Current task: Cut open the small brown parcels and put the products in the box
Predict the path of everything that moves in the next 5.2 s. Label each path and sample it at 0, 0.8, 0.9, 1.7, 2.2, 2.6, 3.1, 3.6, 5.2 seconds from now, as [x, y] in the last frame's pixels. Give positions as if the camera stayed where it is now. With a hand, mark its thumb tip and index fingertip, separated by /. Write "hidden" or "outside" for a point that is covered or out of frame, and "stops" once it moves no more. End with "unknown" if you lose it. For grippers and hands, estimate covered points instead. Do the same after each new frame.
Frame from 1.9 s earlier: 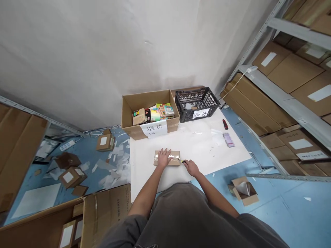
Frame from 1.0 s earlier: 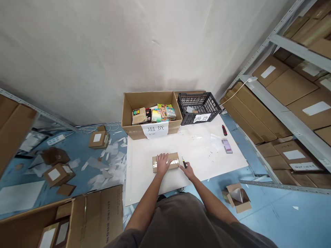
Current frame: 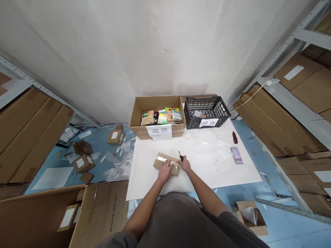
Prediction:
black and yellow utility knife: [182, 158] [185, 165] [184, 165] [186, 166] [185, 167] [191, 178] [184, 173] [193, 166] [185, 166]
left hand: [173, 172]/[174, 165] [171, 174]/[172, 165] [171, 174]/[172, 165] [171, 173]/[173, 166] [171, 173]/[173, 165] [173, 168]/[174, 156] [172, 163]/[172, 156] [173, 163]/[172, 156] [168, 170]/[164, 162]
right hand: [178, 160]/[182, 157] [183, 166]/[186, 168] [183, 166]/[186, 168] [183, 166]/[187, 168] [183, 170]/[187, 171] [188, 173]/[190, 180] [184, 175]/[183, 172] [192, 169]/[194, 168] [179, 163]/[178, 162]

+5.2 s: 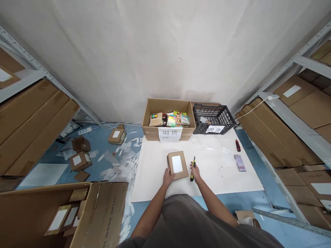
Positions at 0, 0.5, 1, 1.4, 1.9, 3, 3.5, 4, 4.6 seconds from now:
black and yellow utility knife: [193, 170] [186, 172] [182, 164] [177, 156] [175, 154] hidden [192, 160] [190, 164] [192, 173]
left hand: [175, 173]/[170, 165] [169, 167]/[166, 162] [172, 172]/[170, 154] [172, 172]/[171, 154] [172, 172]/[170, 154] [181, 170]/[180, 160] [181, 173]/[182, 165] [182, 176]/[182, 166] [182, 175]/[181, 164]
right hand: [187, 166]/[186, 165] [184, 169]/[182, 164] [180, 160]/[180, 157] [175, 156]/[175, 155] [173, 159]/[175, 157] unknown

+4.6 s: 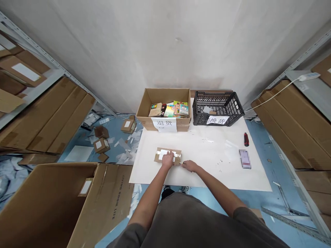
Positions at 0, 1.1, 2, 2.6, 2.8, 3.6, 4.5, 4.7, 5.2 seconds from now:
small brown cardboard parcel: [168, 156] [168, 155] [171, 155] [168, 154] [168, 151] stops
black and yellow utility knife: [183, 165] [183, 161] [183, 142] [186, 150] [185, 145] [185, 151] [194, 158] [189, 159] [185, 155]
left hand: [173, 166]/[174, 155] [170, 154]/[170, 148] [169, 166]/[174, 157] [174, 161]/[175, 155] [174, 157]/[175, 149] [172, 160]/[174, 148] [172, 157]/[174, 148] [174, 156]/[175, 150] [173, 150]/[172, 142]
right hand: [181, 163]/[184, 166] [184, 163]/[185, 158] [176, 144]/[182, 141] [180, 150]/[185, 148] [179, 144]/[181, 144] [184, 154]/[187, 154] [190, 156]/[193, 160] [184, 155]/[186, 159] [185, 155]/[184, 159]

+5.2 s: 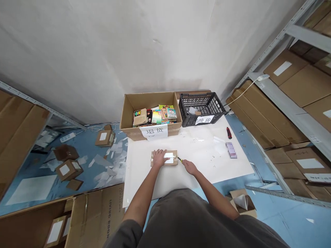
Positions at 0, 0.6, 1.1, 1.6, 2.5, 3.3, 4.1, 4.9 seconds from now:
small brown cardboard parcel: [164, 158] [164, 159] [163, 161] [163, 162] [159, 163] [161, 163] [156, 165] [156, 165]
black and yellow utility knife: [182, 161] [189, 158] [194, 161] [189, 156] stops
translucent white wrapping bag: hidden hidden hidden hidden [147, 167] [147, 167] [147, 167] [142, 173]
left hand: [169, 158]/[166, 150] [169, 157]/[167, 151] [168, 157]/[165, 151] [168, 158]/[164, 152] [150, 165]/[143, 159] [157, 169]/[156, 169] [157, 180]/[153, 179] [155, 181]/[152, 180]
right hand: [183, 161]/[182, 165] [188, 160]/[189, 158] [196, 154]/[195, 158] [177, 159]/[180, 155] [160, 161]/[167, 150] [170, 160]/[168, 161] [165, 158]/[165, 153] [149, 164]/[149, 160]

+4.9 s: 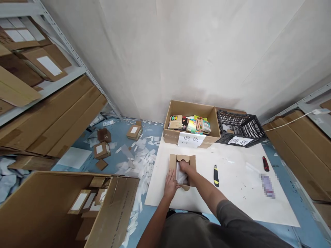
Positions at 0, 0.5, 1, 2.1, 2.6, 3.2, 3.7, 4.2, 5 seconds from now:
small brown cardboard parcel: [183, 171] [171, 168] [159, 169] [146, 168] stops
translucent white wrapping bag: [181, 175] [184, 172] [202, 176] [201, 170] [199, 170] [198, 173] [198, 173] [198, 172] [202, 176]
left hand: [180, 187]/[178, 186] [168, 185]/[166, 182] [157, 185]/[159, 173] [195, 181]/[195, 180] [192, 178]/[189, 172] [185, 185]/[185, 175] [184, 189]/[186, 178] [184, 190]/[187, 180] [189, 181]/[189, 177]
right hand: [177, 168]/[178, 164] [189, 165]/[191, 162] [200, 170]/[199, 165] [204, 179]/[204, 174] [199, 183]/[197, 178] [196, 176]/[194, 176] [194, 178]/[193, 175] [195, 175]/[193, 174] [205, 178]/[206, 173]

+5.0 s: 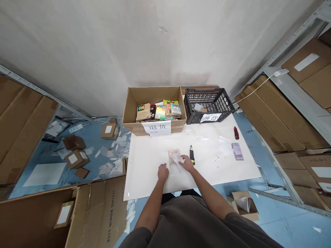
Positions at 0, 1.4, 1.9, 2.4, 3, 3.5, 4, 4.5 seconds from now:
translucent white wrapping bag: [176, 161] [183, 157] [196, 157] stops
flat pink product box: [174, 157] [180, 155] [180, 155] [180, 154] [179, 139] [177, 140] [171, 140] [176, 139]
left hand: [166, 169]/[166, 164] [169, 174]/[170, 167] [167, 173]/[169, 167] [177, 160]/[175, 157] [173, 152]/[170, 138] [171, 149]/[166, 137] [166, 153]/[160, 134] [169, 150]/[163, 136]
right hand: [180, 162]/[181, 157] [179, 169]/[181, 164] [195, 162]/[196, 163] unknown

